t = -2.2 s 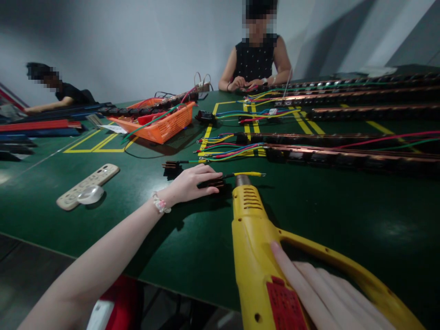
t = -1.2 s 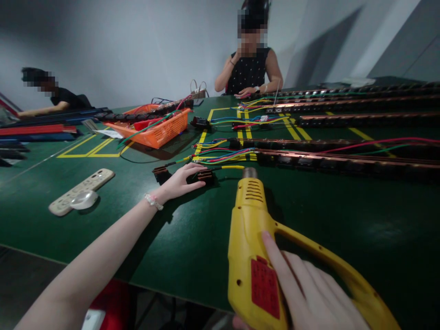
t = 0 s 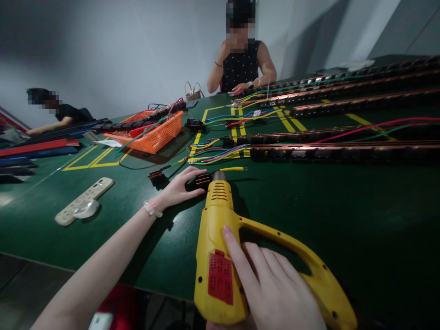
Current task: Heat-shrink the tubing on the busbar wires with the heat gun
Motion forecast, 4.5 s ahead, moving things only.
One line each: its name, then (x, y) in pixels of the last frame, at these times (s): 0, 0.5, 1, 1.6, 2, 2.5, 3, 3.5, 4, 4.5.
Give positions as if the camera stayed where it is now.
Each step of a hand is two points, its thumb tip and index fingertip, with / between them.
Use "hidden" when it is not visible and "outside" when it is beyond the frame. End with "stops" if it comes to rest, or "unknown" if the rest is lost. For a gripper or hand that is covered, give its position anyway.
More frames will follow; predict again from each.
yellow heat gun: (220, 243) (254, 237) (219, 240) (210, 246) (242, 233) (233, 233) (206, 240) (218, 243) (254, 235) (249, 238)
right hand: (214, 299)/(229, 229) (245, 297)/(265, 227) (235, 271)/(229, 231) (234, 275)/(219, 236) (232, 290)/(254, 226) (223, 284)/(246, 226) (223, 272)/(212, 233) (244, 275)/(225, 237) (249, 287)/(270, 226) (238, 289)/(264, 230)

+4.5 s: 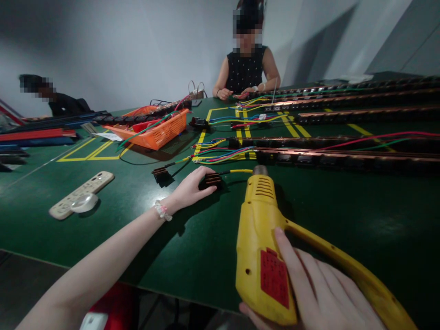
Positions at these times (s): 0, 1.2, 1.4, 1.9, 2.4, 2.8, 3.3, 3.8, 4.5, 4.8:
yellow heat gun: (265, 240) (231, 257) (247, 255) (279, 238) (253, 243) (238, 247) (263, 242) (278, 238) (230, 237) (233, 238)
black connector with yellow-sleeved wire: (212, 180) (211, 181) (214, 184) (215, 183) (223, 182) (218, 182) (220, 182) (218, 181) (212, 175) (212, 176)
left hand: (216, 188)/(217, 176) (213, 194)/(217, 168) (210, 196)/(219, 171) (214, 195)/(216, 170) (222, 195)/(225, 172) (219, 194)/(225, 172) (217, 194)/(223, 172) (217, 195)/(222, 170) (213, 181)/(216, 173) (211, 179)/(210, 174)
right hand: (253, 292)/(282, 233) (262, 295)/(242, 251) (273, 303)/(258, 249) (272, 290)/(299, 230) (251, 291)/(269, 238) (250, 284)/(253, 241) (255, 307)/(277, 235) (265, 299)/(294, 219) (210, 285)/(230, 225) (216, 287)/(233, 228)

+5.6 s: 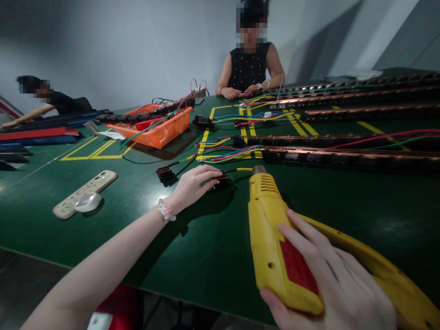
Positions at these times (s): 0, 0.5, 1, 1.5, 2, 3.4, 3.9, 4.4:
yellow heat gun: (275, 237) (245, 248) (250, 249) (287, 249) (285, 245) hidden hidden (242, 258)
left hand: (217, 182)/(224, 176) (219, 180)/(224, 180) (218, 181)/(223, 179) (217, 181)/(223, 179) (219, 180)/(222, 179) (219, 182)/(224, 181) (227, 185)/(220, 184) (226, 186)/(222, 183)
right hand: (270, 271)/(283, 226) (228, 299)/(246, 237) (240, 308)/(253, 239) (285, 292)/(298, 240) (276, 285)/(295, 238) unknown

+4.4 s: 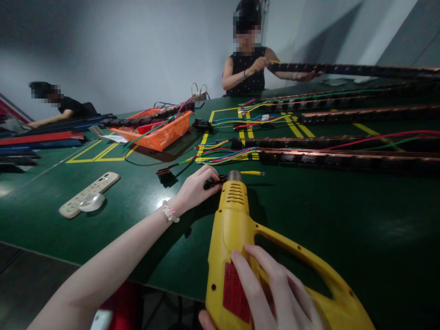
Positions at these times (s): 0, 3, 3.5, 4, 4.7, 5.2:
yellow heat gun: (232, 252) (273, 213) stops
black connector with yellow-sleeved wire: (213, 182) (161, 164) stops
long busbar with red and green wires: (333, 144) (374, 138) (390, 135) outside outside outside
copper busbar with multicolored wires: (347, 161) (347, 161) (347, 161) (347, 161) (338, 160) (308, 145)
left hand: (221, 186)/(218, 183) (236, 150)/(237, 139) (235, 147)/(240, 134) (227, 122)/(236, 112) outside (259, 17)/outside

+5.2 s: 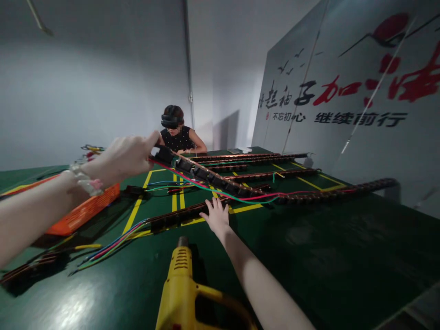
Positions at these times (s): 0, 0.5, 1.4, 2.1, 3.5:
yellow heat gun: (181, 295) (181, 295) (182, 325) (210, 326) outside
long busbar with red and green wires: (275, 197) (271, 205) (261, 214) (259, 223) (237, 232)
copper busbar with multicolored wires: (217, 205) (240, 199) stops
left hand: (155, 156)/(156, 143) (144, 198)/(152, 183) (147, 245)/(160, 229) (150, 255)/(159, 247) (117, 259)/(110, 275)
right hand: (202, 213)/(206, 201) (220, 224)/(223, 213) outside/(193, 292) outside/(220, 296) outside

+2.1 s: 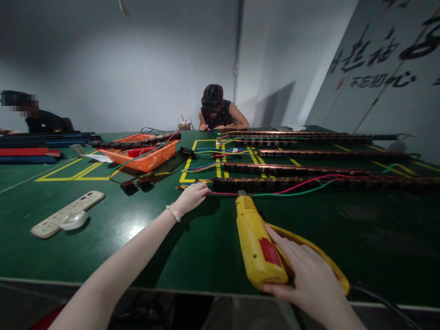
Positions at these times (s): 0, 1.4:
yellow heat gun: (258, 243) (190, 242)
long busbar with red and green wires: (316, 186) (288, 190)
left hand: (205, 194)/(211, 191) (184, 190)/(178, 201)
right hand: (269, 275)/(270, 225) (170, 292)/(197, 225)

